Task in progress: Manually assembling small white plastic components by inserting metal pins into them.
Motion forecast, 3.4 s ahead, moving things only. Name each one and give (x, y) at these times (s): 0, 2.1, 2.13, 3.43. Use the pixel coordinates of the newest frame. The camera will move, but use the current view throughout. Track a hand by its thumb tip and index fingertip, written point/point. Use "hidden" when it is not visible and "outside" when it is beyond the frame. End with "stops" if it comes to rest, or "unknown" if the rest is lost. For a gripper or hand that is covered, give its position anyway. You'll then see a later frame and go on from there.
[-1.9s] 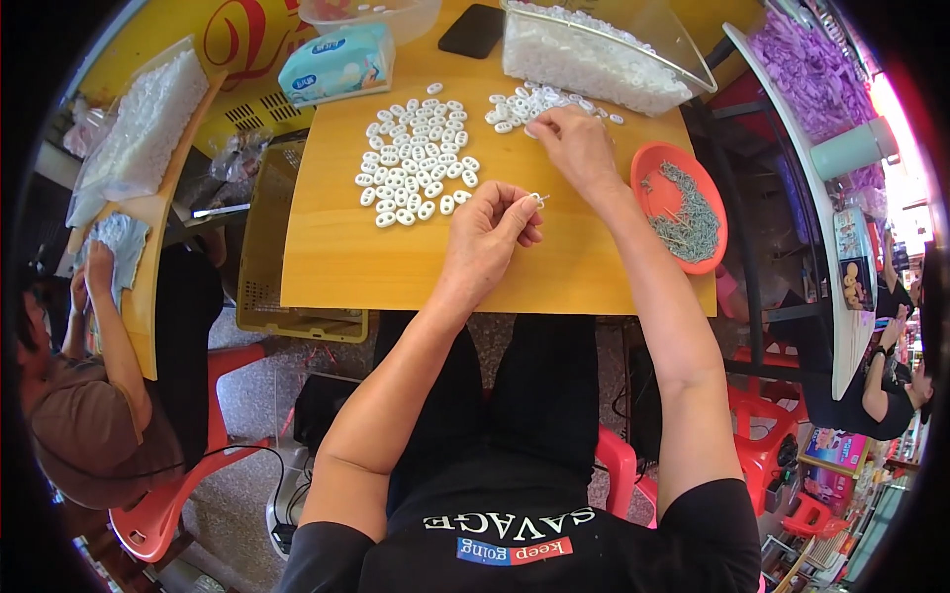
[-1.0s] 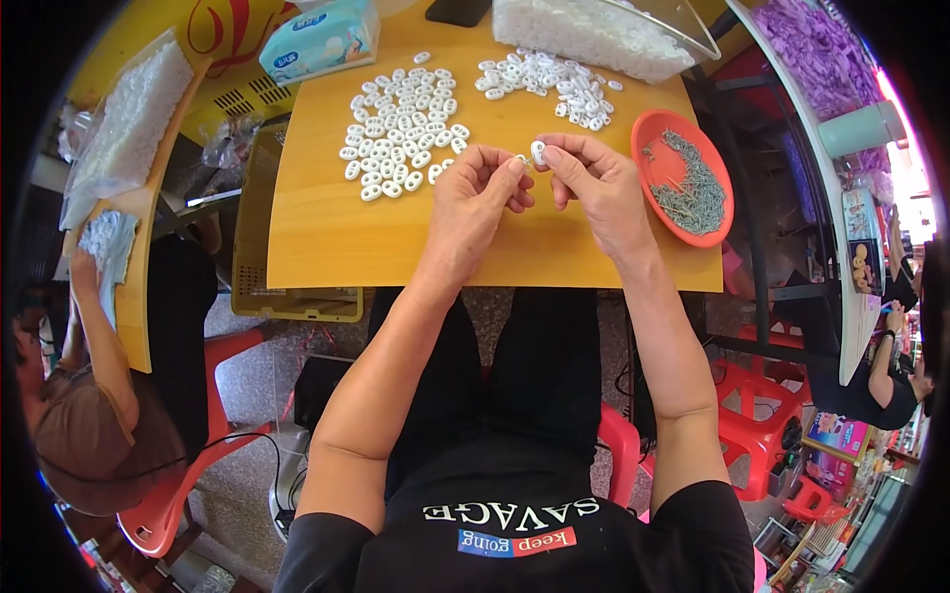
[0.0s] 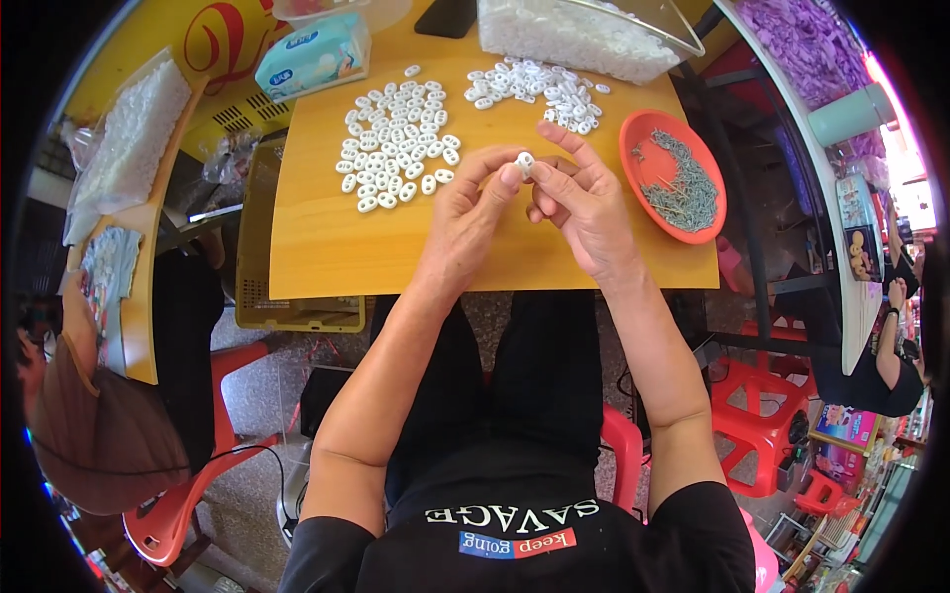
left hand: (518, 169)/(526, 157) (532, 199)/(535, 191) (531, 199)/(534, 191) (509, 183)/(504, 187)
right hand: (542, 168)/(539, 134) (568, 105)/(565, 96) (567, 109)/(563, 100) (520, 170)/(518, 175)

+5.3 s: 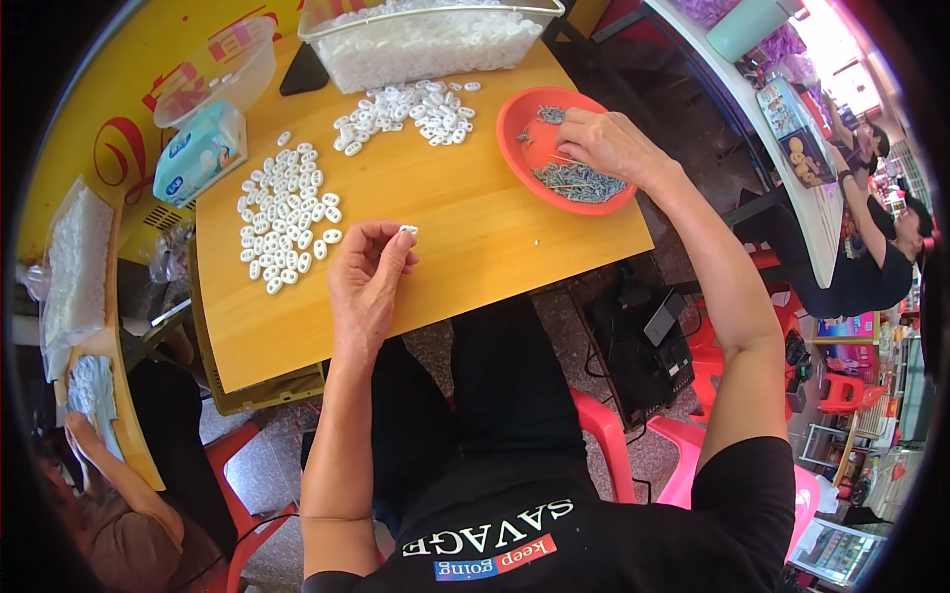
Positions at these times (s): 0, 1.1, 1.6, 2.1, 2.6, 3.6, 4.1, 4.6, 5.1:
small metal pin: hidden (406, 199) (402, 217) (405, 218) hidden hidden (392, 211) stops
white oval plastic shell: hidden hidden hidden hidden hidden hidden (353, 148) (391, 183) (415, 177)
right hand: (568, 147)/(569, 140) (416, 198)/(408, 197) (410, 209)/(406, 214) (410, 210)/(408, 215) (402, 221)/(405, 228) (408, 224)/(415, 227) (365, 145)/(361, 136) (404, 183)/(402, 177) (427, 178)/(413, 165)

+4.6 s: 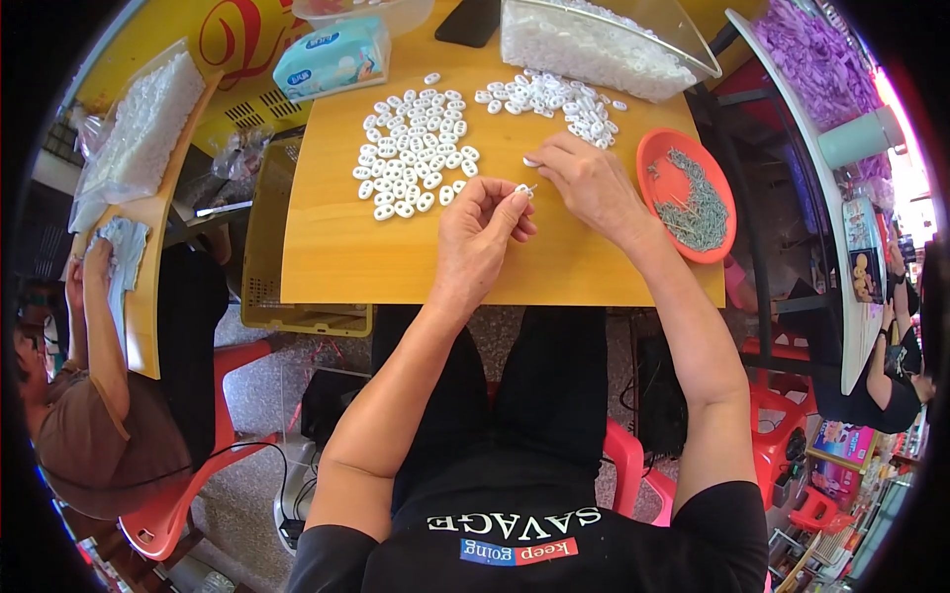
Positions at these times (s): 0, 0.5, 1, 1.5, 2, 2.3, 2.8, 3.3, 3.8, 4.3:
small white plastic insert: (524, 191) (522, 189) (525, 190) (525, 191) (526, 195) (524, 194) (520, 192) (522, 189) (519, 201) (438, 179)
white oval plastic shell: (530, 162) (555, 165) (552, 176) (560, 177) (544, 184) (539, 186) (527, 186) (527, 184) (519, 198) (438, 177)
right hand: (542, 167)/(541, 160) (566, 171)/(556, 154) (567, 179)/(545, 162) (572, 177)/(552, 165) (553, 186)/(540, 170) (552, 186)/(537, 172) (540, 189)/(534, 177) (539, 188)/(530, 177) (543, 202)/(537, 144) (530, 193)/(527, 148)

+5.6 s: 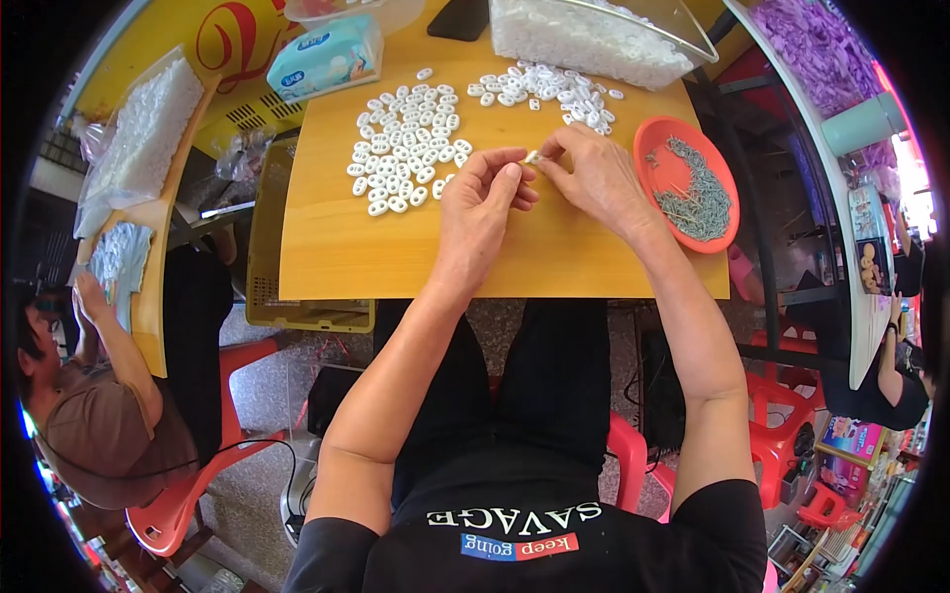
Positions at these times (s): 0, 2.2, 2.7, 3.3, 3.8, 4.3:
right hand: (550, 162)/(556, 154) (666, 166)/(667, 164) (682, 159)/(684, 165) (690, 161)/(687, 156) (708, 150)/(700, 138) (664, 158)/(666, 155)

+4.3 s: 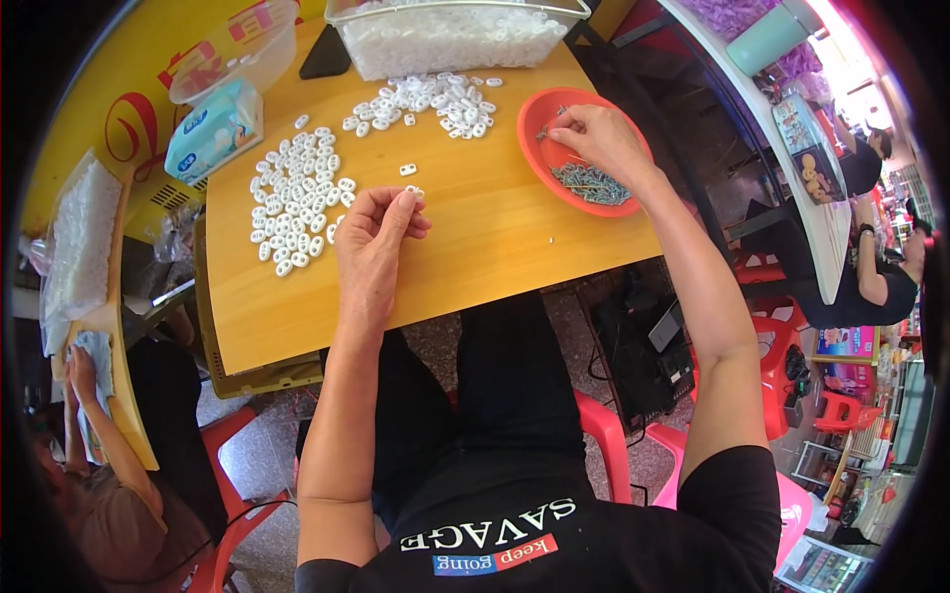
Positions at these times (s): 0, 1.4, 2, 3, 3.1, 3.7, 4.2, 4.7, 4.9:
small white plastic insert: hidden (426, 192) (408, 187) (405, 187) (403, 188) (412, 190) (423, 194) stops
small metal pin: (543, 133) (441, 174) (496, 248) (496, 248) (496, 248) (492, 226) (431, 185) (433, 193) (435, 193)
right hand: (560, 131)/(563, 128) (443, 171)/(439, 175) (519, 173)/(519, 167) (529, 212)/(532, 206) (533, 217)/(536, 209) (500, 226)/(500, 212) (439, 177)/(431, 178) stops

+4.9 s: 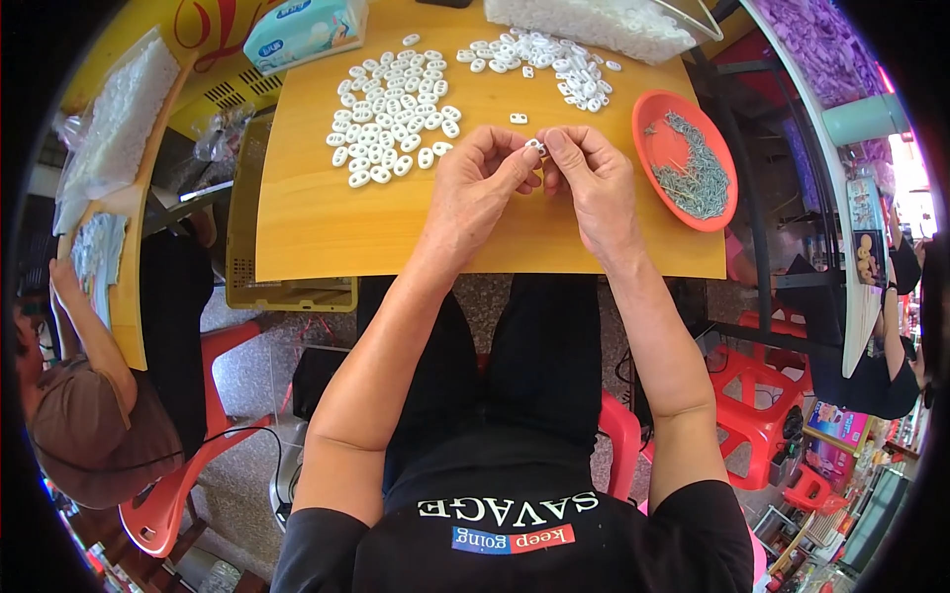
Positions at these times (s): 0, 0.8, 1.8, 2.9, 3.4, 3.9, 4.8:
white oval plastic shell: hidden hidden hidden hidden hidden (555, 82) (544, 112)
right hand: (553, 136)/(539, 139) (545, 139)/(542, 145) (549, 146)/(562, 149) (583, 80)/(588, 85) (569, 85)/(574, 82) (566, 81)/(565, 77) (554, 105)/(549, 108)

